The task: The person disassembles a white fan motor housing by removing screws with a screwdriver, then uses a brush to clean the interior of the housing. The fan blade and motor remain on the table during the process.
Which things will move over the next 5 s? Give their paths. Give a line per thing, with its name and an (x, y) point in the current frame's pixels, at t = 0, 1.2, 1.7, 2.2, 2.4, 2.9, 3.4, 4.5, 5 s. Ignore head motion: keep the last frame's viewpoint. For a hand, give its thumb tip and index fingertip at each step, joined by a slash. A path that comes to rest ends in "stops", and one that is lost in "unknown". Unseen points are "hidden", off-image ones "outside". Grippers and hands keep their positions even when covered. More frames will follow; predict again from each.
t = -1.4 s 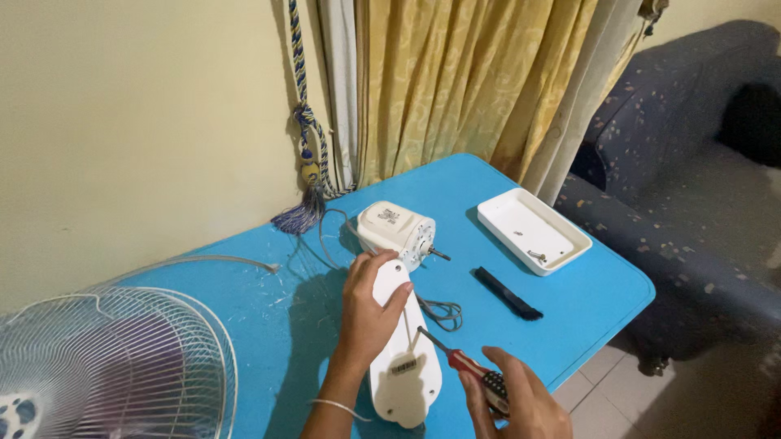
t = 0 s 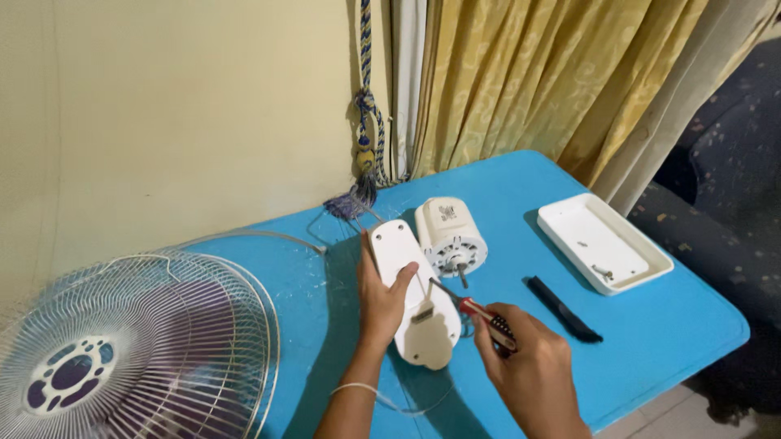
red, white and black screwdriver: (475, 311) (463, 302) stops
right hand: (476, 321)/(489, 311) (465, 313)/(481, 307) (458, 318)/(491, 286) (459, 314)/(472, 278) (465, 323)/(488, 315) (447, 320)/(485, 277) (469, 327)/(468, 295) (467, 319)/(466, 295) (466, 313)/(483, 302)

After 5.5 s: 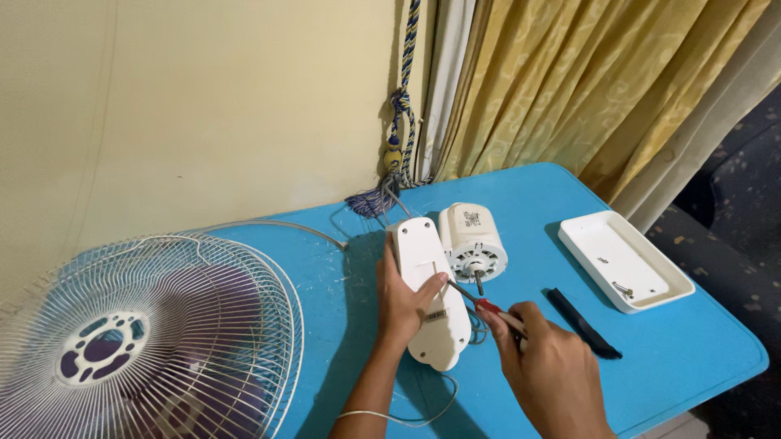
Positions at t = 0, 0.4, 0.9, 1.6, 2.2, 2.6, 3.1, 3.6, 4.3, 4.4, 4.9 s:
red, white and black screwdriver: (489, 310) (492, 308) (487, 313) (491, 312) (489, 313) (488, 311) (489, 310) (492, 312) (500, 314) (500, 313) (536, 334)
right hand: (488, 320)/(515, 320) (487, 336)/(510, 293) (491, 337)/(494, 307) (474, 337)/(522, 287) (472, 337)/(517, 285) (497, 338)/(499, 304) (494, 334)/(503, 321) (498, 330)/(515, 311) (507, 332)/(521, 307) (506, 332)/(518, 305) (540, 351)/(558, 340)

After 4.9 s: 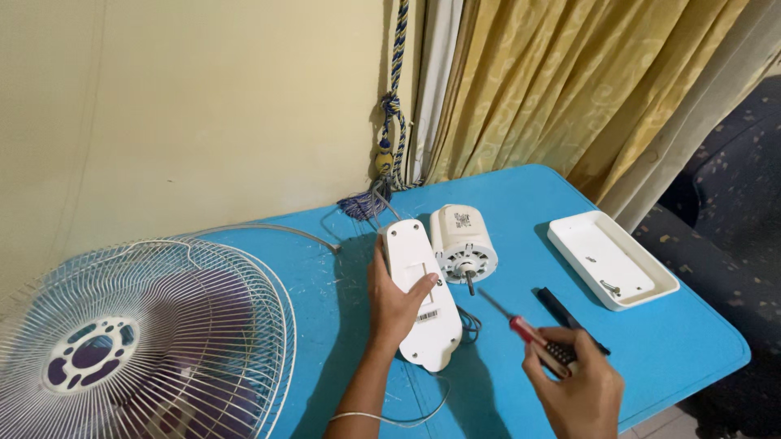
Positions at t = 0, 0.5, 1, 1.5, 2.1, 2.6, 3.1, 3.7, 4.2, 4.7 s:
red, white and black screwdriver: (526, 330) (499, 349) (492, 346) (514, 358) (514, 358) (514, 358) (514, 358) (514, 358) (514, 358) (503, 351)
small metal screw: (439, 282) (439, 282) (439, 282) (442, 282) (440, 282) (472, 287) (602, 291) (628, 297) hidden hidden
left hand: (434, 278)/(380, 237) (433, 279)/(382, 236) (432, 278)/(378, 236) (436, 278)/(382, 236) (435, 278)/(380, 236) (436, 278)/(384, 236) (442, 281)/(392, 237) (442, 282)/(391, 237) (441, 279)/(389, 238) (410, 266)/(383, 241)
right hand: (530, 348)/(547, 336) (500, 368)/(513, 359) (485, 356)/(502, 345) (447, 294)/(453, 279) (443, 291)/(447, 282) (470, 295)/(475, 289) (600, 295)/(605, 293) (631, 307)/(633, 299) (555, 328)/(557, 319) (497, 368)/(502, 343)

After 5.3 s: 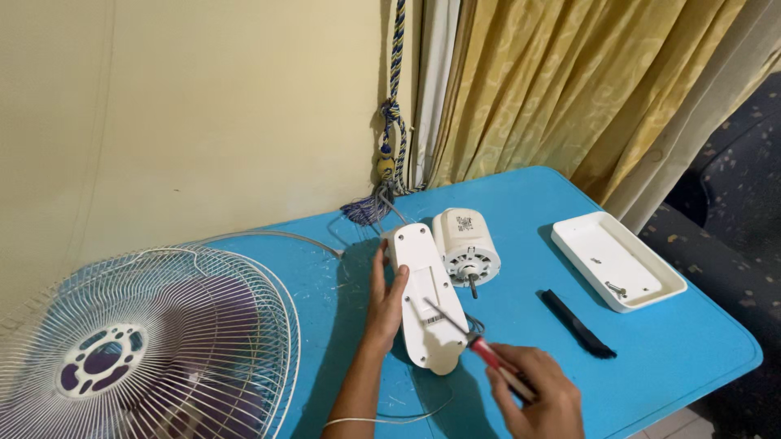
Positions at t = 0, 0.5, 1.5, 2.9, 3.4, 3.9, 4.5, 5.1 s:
red, white and black screwdriver: (486, 352) (461, 347) (452, 335) stops
right hand: (492, 372)/(493, 348) (469, 364)/(471, 340) (452, 345)/(480, 320) (468, 349)/(484, 349) (463, 350)/(479, 340) (457, 350)/(482, 341) (467, 350)/(481, 338) (464, 351)/(480, 326)

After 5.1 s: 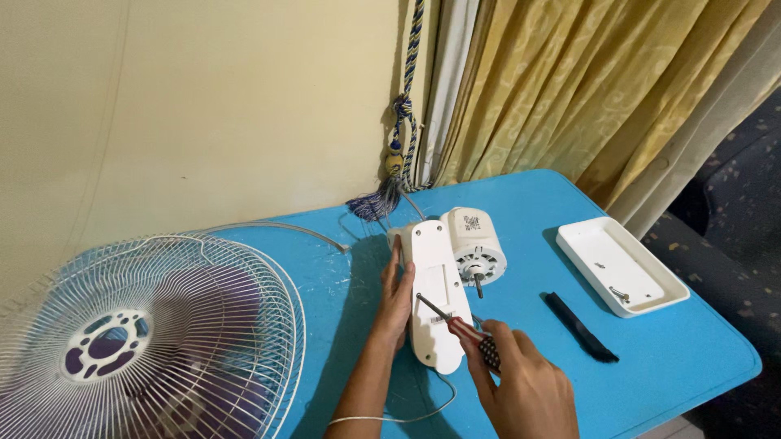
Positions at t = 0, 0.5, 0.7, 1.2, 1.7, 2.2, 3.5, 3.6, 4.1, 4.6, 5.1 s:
left hand: (411, 260)/(399, 240) (421, 266)/(396, 239) stops
right hand: (472, 348)/(488, 324) (476, 352)/(497, 352) (470, 355)/(485, 325) (469, 345)/(490, 322) (479, 341)/(499, 330) (469, 349)/(500, 322) (476, 353)/(500, 323) (476, 345)/(494, 325) (461, 351)/(499, 309) (473, 366)/(477, 316) (484, 349)/(495, 326)

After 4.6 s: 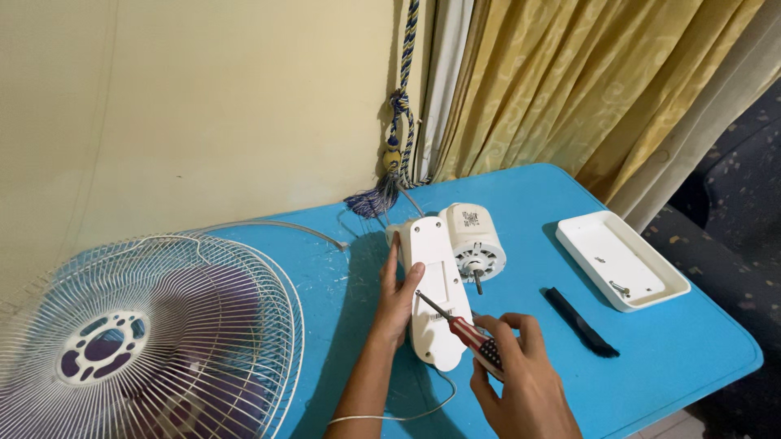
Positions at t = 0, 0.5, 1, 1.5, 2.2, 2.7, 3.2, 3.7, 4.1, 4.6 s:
red, white and black screwdriver: (465, 330) (477, 329) (516, 329) (558, 357) (572, 386) (567, 393) (562, 394) (559, 391) (557, 389) (554, 386)
small metal screw: (417, 291) (419, 292) (456, 292) (499, 314) (517, 337) (515, 335) (507, 331) (510, 325) hidden hidden
left hand: (422, 264)/(396, 236) (422, 263)/(395, 235) (423, 265)/(396, 236) (422, 267)/(398, 238) (421, 269)/(397, 246) (411, 270)/(400, 263) (425, 284)/(401, 264) (427, 292)/(400, 267) (430, 297)/(402, 270) (434, 309)/(403, 266)
right hand: (474, 364)/(478, 314) (486, 348)/(496, 324) (531, 346)/(543, 331) (571, 371)/(586, 362) (583, 401)/(594, 395) (574, 416)/(587, 396) (561, 414)/(565, 377) (511, 330)/(513, 328) (511, 321)/(511, 319) (600, 295)/(602, 292)

